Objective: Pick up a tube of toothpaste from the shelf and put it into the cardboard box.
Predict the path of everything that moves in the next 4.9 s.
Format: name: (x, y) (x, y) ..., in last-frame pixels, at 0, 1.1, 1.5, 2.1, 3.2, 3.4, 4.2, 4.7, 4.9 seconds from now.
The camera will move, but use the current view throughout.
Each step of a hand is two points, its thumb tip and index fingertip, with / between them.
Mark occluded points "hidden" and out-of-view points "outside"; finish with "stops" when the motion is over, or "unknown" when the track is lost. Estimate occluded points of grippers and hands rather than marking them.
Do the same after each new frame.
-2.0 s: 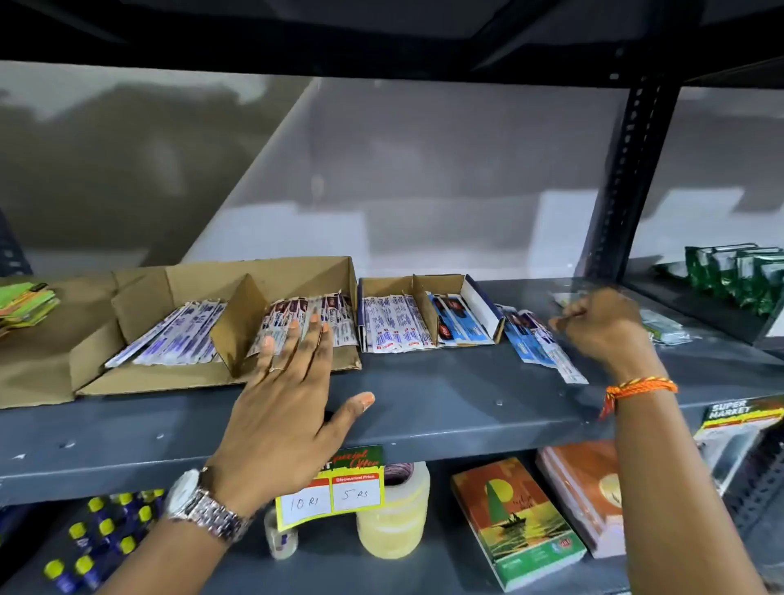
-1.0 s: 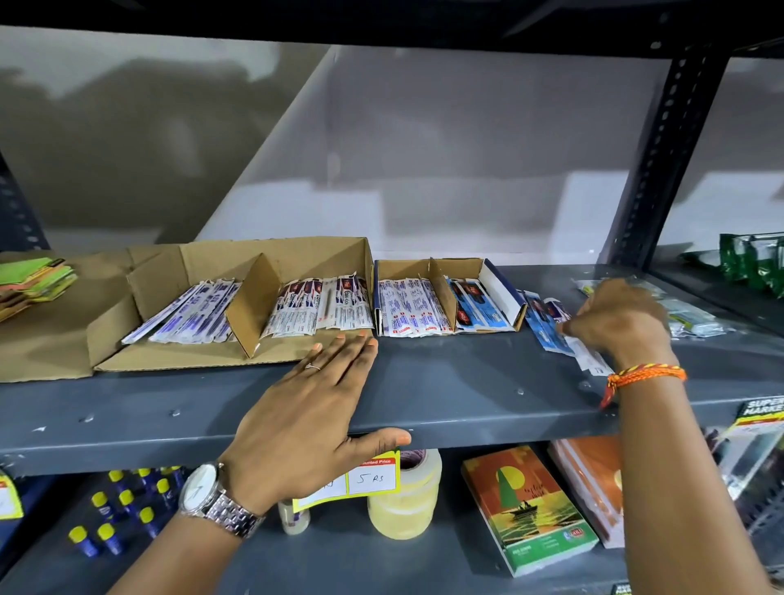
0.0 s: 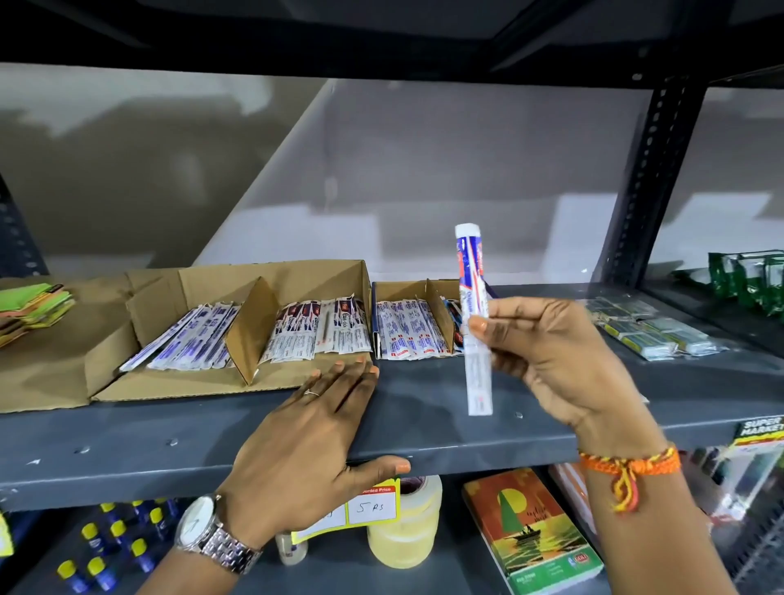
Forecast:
white and purple slim packet: (473, 319) (299, 309) (282, 337) hidden hidden hidden hidden hidden hidden
blue slim packet with red logo: (545, 346) (545, 346) (545, 346) hidden (535, 340) (538, 339) (448, 355) (455, 348) (483, 301)
left hand: (407, 464)/(378, 358) (315, 470)/(291, 378) (309, 467)/(286, 390) (310, 467)/(285, 394) (330, 463)/(305, 398) stops
right hand: (478, 328)/(469, 316) (299, 304)/(304, 285) (283, 320)/(292, 310) (466, 297)/(471, 291) (547, 348)/(559, 349) (551, 343)/(559, 343) (440, 394)/(438, 380) (458, 369)/(456, 343) (484, 319)/(489, 303)

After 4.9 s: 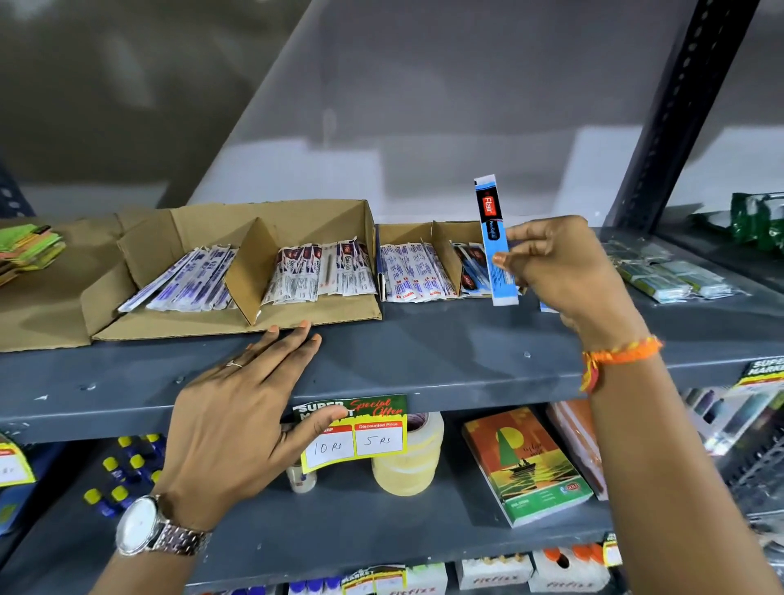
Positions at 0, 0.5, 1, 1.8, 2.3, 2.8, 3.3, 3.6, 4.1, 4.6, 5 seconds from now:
blue slim packet with red logo: (495, 240) (472, 258) (477, 268) hidden hidden hidden hidden hidden hidden hidden hidden
white and purple slim packet: (608, 307) (608, 307) (608, 307) (609, 307) (565, 228) (390, 310) (345, 406) (353, 403) (333, 273) (284, 260) hidden
left hand: (338, 400)/(311, 338) (337, 402)/(311, 341) (338, 400)/(312, 340) (338, 402)/(312, 340) (340, 398)/(312, 340) (340, 402)/(310, 340) (337, 397)/(307, 342) (339, 401)/(308, 340) (319, 402)/(291, 342) stops
right hand: (495, 260)/(500, 243) (489, 260)/(485, 250) (549, 231)/(545, 224) (609, 307)/(620, 307) (548, 255)/(539, 257) (396, 346)/(382, 341) (360, 425)/(337, 422) (367, 418)/(346, 413) (346, 291)/(344, 263) (303, 265)/(309, 255) (312, 250)/(319, 234)

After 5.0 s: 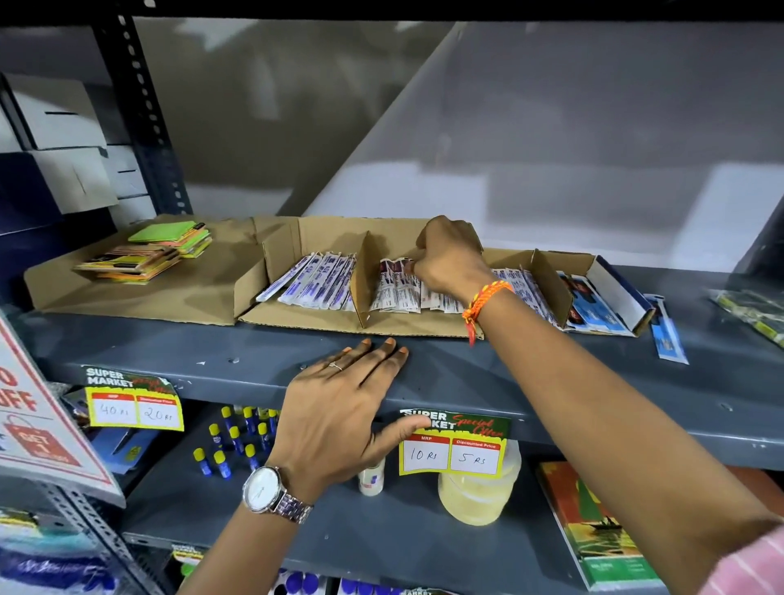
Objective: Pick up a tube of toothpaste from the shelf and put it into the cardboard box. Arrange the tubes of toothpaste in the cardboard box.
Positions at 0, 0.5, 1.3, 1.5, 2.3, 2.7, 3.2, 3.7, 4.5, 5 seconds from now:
blue slim packet with red logo: (664, 329) (664, 329) (690, 321) (701, 294) (464, 371) (451, 399) (494, 358) (627, 286) (597, 302) (591, 299)
left hand: (420, 409)/(393, 349) (421, 407)/(393, 350) (419, 407)/(393, 348) (420, 405)/(394, 348) (418, 403)/(394, 348) (421, 404)/(393, 349) (420, 405)/(393, 349) (419, 406)/(395, 350) (423, 405)/(395, 354) (438, 305)/(431, 290)
right hand: (420, 266)/(428, 252) (676, 330)/(697, 337) (693, 346)/(704, 351) (694, 322)/(688, 305) (471, 421)/(458, 409) (457, 445)/(445, 433) (509, 397)/(502, 363) (623, 298)/(634, 289) (611, 300)/(617, 285) (594, 368)/(589, 363)

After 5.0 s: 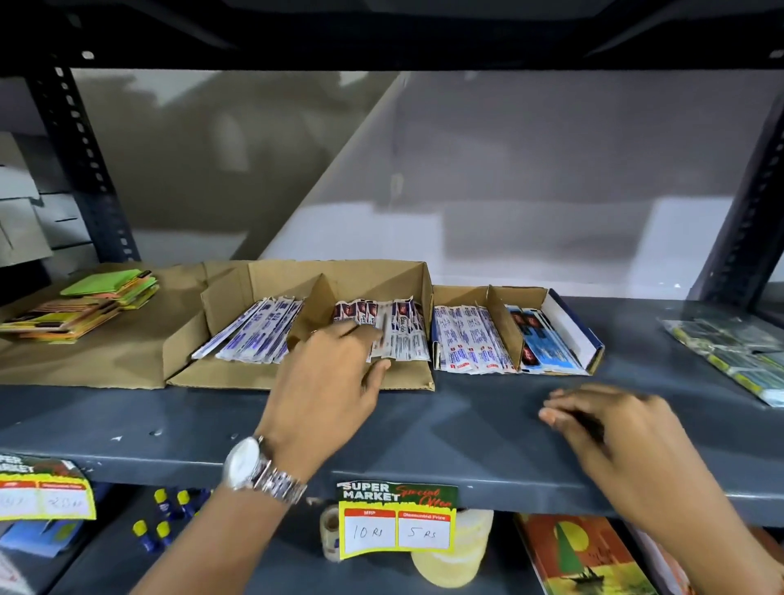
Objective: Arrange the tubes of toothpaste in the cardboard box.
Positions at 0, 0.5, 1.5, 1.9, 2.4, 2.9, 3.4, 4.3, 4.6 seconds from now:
left hand: (382, 357)/(376, 340) (384, 346)/(402, 332) (369, 329)/(404, 315) (359, 314)/(374, 301) (374, 331)/(382, 321) (375, 342)/(390, 332) unknown
right hand: (545, 420)/(542, 413) (549, 439)/(549, 424) (559, 418)/(546, 426) (552, 416)/(540, 423) (560, 418)/(546, 415) (555, 419)/(541, 434) unknown

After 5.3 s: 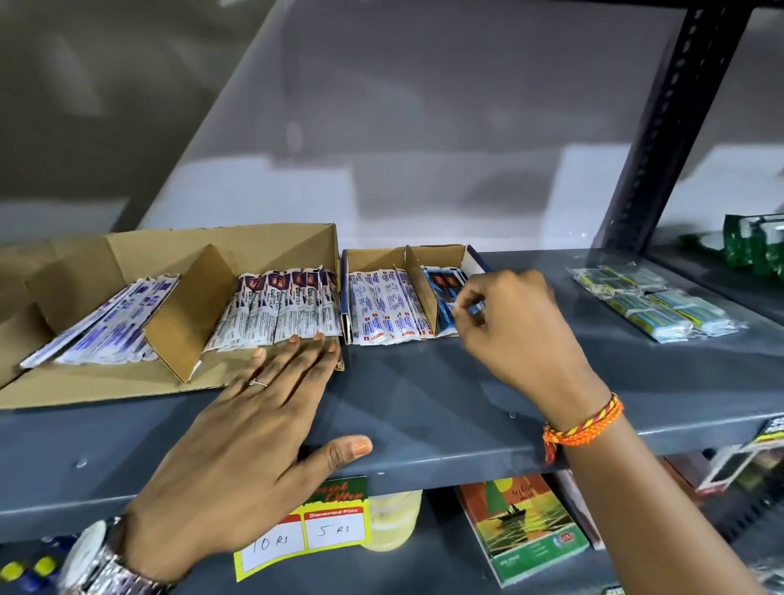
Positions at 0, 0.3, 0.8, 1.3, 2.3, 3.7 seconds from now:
blue slim packet with red logo: (446, 304) (454, 277) (477, 225) (473, 258) (441, 296) (441, 303)
left hand: (356, 446)/(337, 334) (357, 444)/(340, 336) (358, 447)/(341, 334) (358, 451)/(341, 333) (357, 445)/(337, 331) (432, 371)/(382, 295)
right hand: (466, 309)/(460, 315) (464, 282)/(475, 295) (518, 214)/(524, 193) (463, 226)/(452, 206) (434, 268)/(436, 254) (478, 323)/(456, 314)

